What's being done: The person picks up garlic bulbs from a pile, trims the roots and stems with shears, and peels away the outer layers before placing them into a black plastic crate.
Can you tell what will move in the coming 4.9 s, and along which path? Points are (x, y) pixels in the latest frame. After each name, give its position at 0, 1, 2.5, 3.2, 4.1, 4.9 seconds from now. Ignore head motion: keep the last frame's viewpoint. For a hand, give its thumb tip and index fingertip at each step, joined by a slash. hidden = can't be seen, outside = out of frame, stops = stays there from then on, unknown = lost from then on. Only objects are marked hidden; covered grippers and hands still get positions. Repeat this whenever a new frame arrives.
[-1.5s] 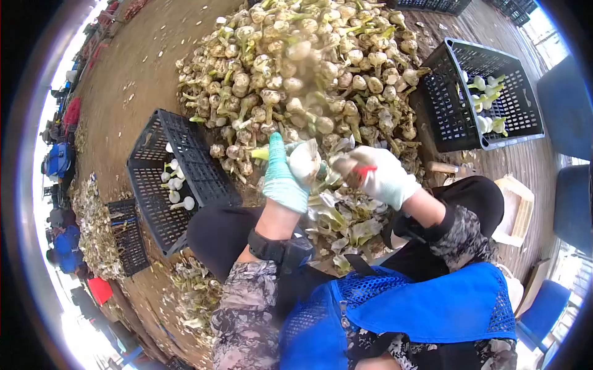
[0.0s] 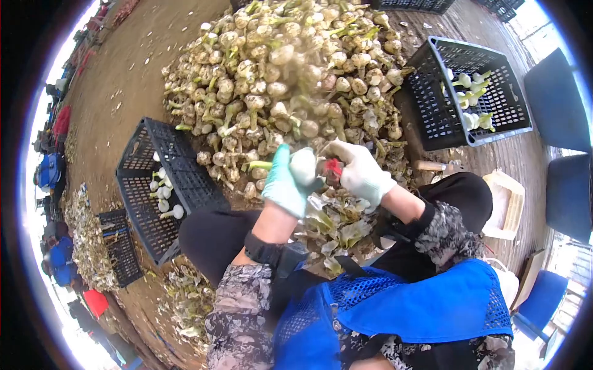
small cutting tool with red handle: (332, 168) (323, 117) (361, 161) (350, 173) (353, 179) (345, 188)
garlic bulb with green stem: hidden hidden (318, 157) (318, 157) (319, 169) (314, 167)
left hand: (281, 143)/(306, 148) (285, 150)/(290, 145) (342, 178)/(304, 127) (337, 163)/(313, 131) (328, 187)/(318, 143) (310, 154)/(320, 144)
right hand: (327, 165)/(326, 154) (330, 116)/(331, 103) (337, 154)/(338, 149) (341, 170)/(341, 151) (348, 185)/(344, 172) (332, 174)/(330, 168)

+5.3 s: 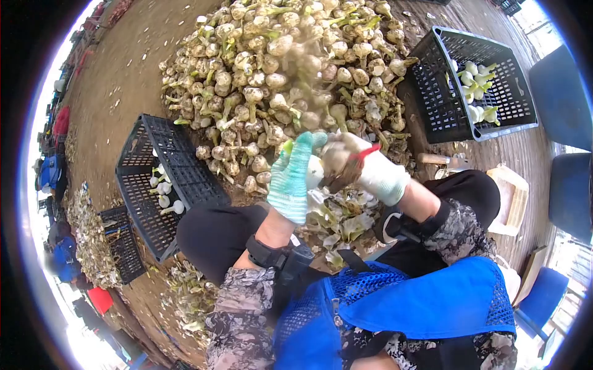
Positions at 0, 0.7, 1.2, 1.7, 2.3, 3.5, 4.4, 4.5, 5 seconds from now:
small cutting tool with red handle: (357, 162) (350, 161) (373, 119) (303, 179) (328, 137) (336, 172) (355, 155) (350, 157) (330, 195)
garlic bulb with green stem: (310, 169) (312, 152) (226, 139) hidden hidden hidden hidden hidden hidden
garlic bulb with green stem: hidden hidden hidden hidden (285, 160) (293, 162) (301, 165) (305, 165) (296, 167)
left hand: (314, 146)/(326, 136) (286, 130)/(304, 132) (194, 144)/(215, 132) (209, 160)/(220, 151) (260, 158)/(282, 153) (275, 147)/(298, 151) (317, 186)/(292, 138) (321, 186)/(300, 139) (299, 165)/(303, 141)
right hand: (327, 161)/(326, 153) (334, 156)/(327, 131) (354, 131)/(348, 127) (310, 172)/(307, 154) (299, 148)/(292, 146) (320, 170)/(313, 154) (328, 155)/(328, 145) (322, 154)/(324, 144) (318, 176)/(319, 169)

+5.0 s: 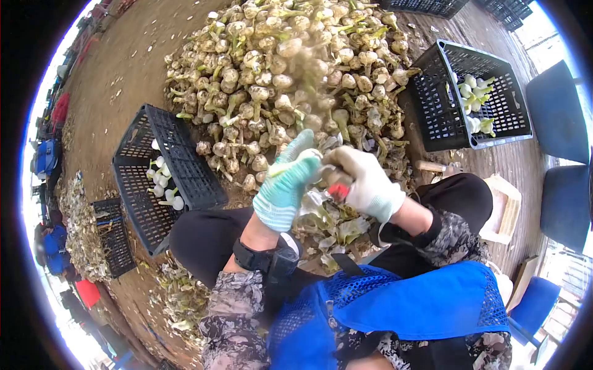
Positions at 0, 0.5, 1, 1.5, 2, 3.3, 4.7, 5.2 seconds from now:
small cutting tool with red handle: (337, 191) (341, 185) (323, 144) (311, 189) (328, 215) (344, 170) (338, 197) (330, 182)
garlic bulb with green stem: (307, 162) (266, 178) (145, 185) hidden hidden hidden hidden hidden
garlic bulb with green stem: hidden hidden hidden hidden (302, 178) (311, 156) (308, 171) (301, 174)
left hand: (312, 158)/(314, 137) (250, 151)/(268, 137) (134, 200)/(161, 167) (214, 157)/(228, 149) (309, 179)/(313, 164) (320, 158)/(312, 138) (309, 159)/(310, 136) (293, 146)/(300, 142)
right hand: (327, 172)/(328, 165) (342, 188)/(335, 177) (331, 149)/(322, 151) (318, 187)/(311, 177) (330, 186)/(306, 136) (335, 160)/(332, 149) (333, 182)/(329, 174) (314, 174)/(312, 154)

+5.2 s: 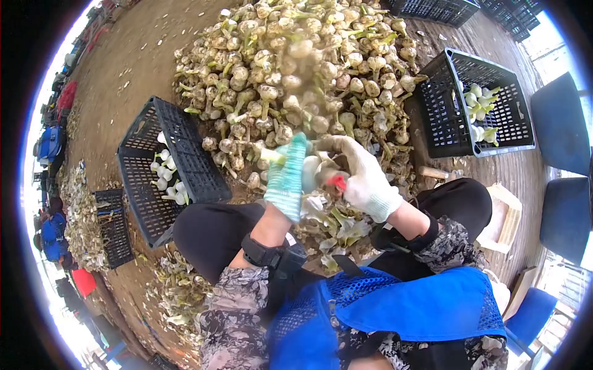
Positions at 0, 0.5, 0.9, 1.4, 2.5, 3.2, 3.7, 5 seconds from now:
small cutting tool with red handle: (336, 181) (329, 178) (321, 176) hidden (357, 158) (366, 170) (332, 184) (372, 159)
garlic bulb with green stem: (308, 172) (296, 168) (263, 173) hidden hidden hidden hidden hidden
garlic bulb with short stem: hidden hidden hidden hidden (303, 161) (319, 163) (309, 167) (320, 164)
left hand: (302, 144)/(308, 142) (286, 149)/(294, 141) (243, 150)/(263, 149) (157, 183)/(172, 170) (318, 172)/(299, 143) (341, 185)/(306, 142) (280, 145)/(310, 151) (330, 182)/(319, 128)
right hand: (321, 172)/(320, 153) (321, 169)/(316, 157) (326, 172)/(317, 161) (255, 185)/(251, 171) (321, 169)/(315, 153) (339, 158)/(333, 154) (332, 177)/(331, 160) (333, 163)/(335, 137)

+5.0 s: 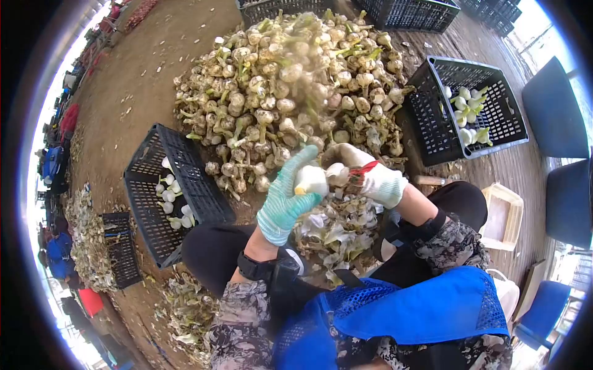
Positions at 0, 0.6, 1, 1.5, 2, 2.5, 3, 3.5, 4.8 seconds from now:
small cutting tool with red handle: (360, 172) (344, 191) (354, 154) (355, 166) (351, 149) (339, 143) (289, 183) (308, 191) (400, 179)
garlic bulb with short stem: (311, 180) (296, 188) (298, 181) (295, 189) (292, 186) (146, 187) hidden hidden hidden
garlic bulb with green stem: hidden hidden hidden hidden hidden hidden hidden (283, 196) (355, 198)
left hand: (321, 197)/(308, 148) (282, 166)/(289, 158) (281, 162)/(294, 156) (280, 167)/(287, 150) (281, 165)/(292, 155) (145, 199)/(170, 173) (194, 179)/(205, 167) (272, 184)/(280, 167) (372, 214)/(337, 169)
right hand: (323, 179)/(325, 156) (314, 193)/(313, 175) (343, 157)/(336, 153) (326, 180)/(320, 181) (335, 158)/(331, 154) (339, 149)/(335, 142) (296, 184)/(300, 178) (308, 175)/(290, 150) (374, 189)/(369, 182)

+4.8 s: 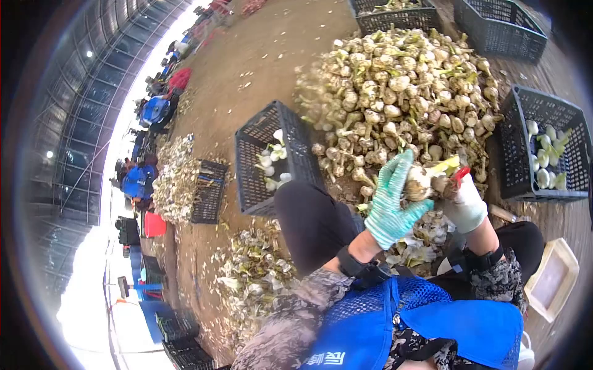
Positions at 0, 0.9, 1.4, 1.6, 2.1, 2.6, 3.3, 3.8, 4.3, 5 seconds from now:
small cutting tool with red handle: (457, 179) (458, 179) (447, 193) (461, 180) (445, 195) (461, 185) (455, 204) (444, 200) (444, 166) (426, 210)
garlic bulb with green stem: (418, 182) (408, 187) (418, 190) (413, 186) (418, 183) (413, 193) (429, 185) (411, 179) (540, 135) hidden
left hand: (428, 201)/(406, 152) (420, 197)/(410, 166) (426, 207)/(416, 166) (421, 200)/(411, 167) (419, 188)/(414, 164) (407, 169)/(421, 168) (423, 161)/(432, 161) (405, 155)/(419, 157) (363, 145)/(378, 143) (400, 184)/(410, 182)
right hand: (434, 180)/(433, 176) (452, 173)/(445, 173) (431, 189)/(435, 177) (444, 179)/(440, 175) (429, 192)/(430, 187) (449, 192)/(437, 197) (442, 188)/(447, 173) (437, 196)/(443, 167) (440, 169)/(446, 173) (427, 201)/(419, 177)

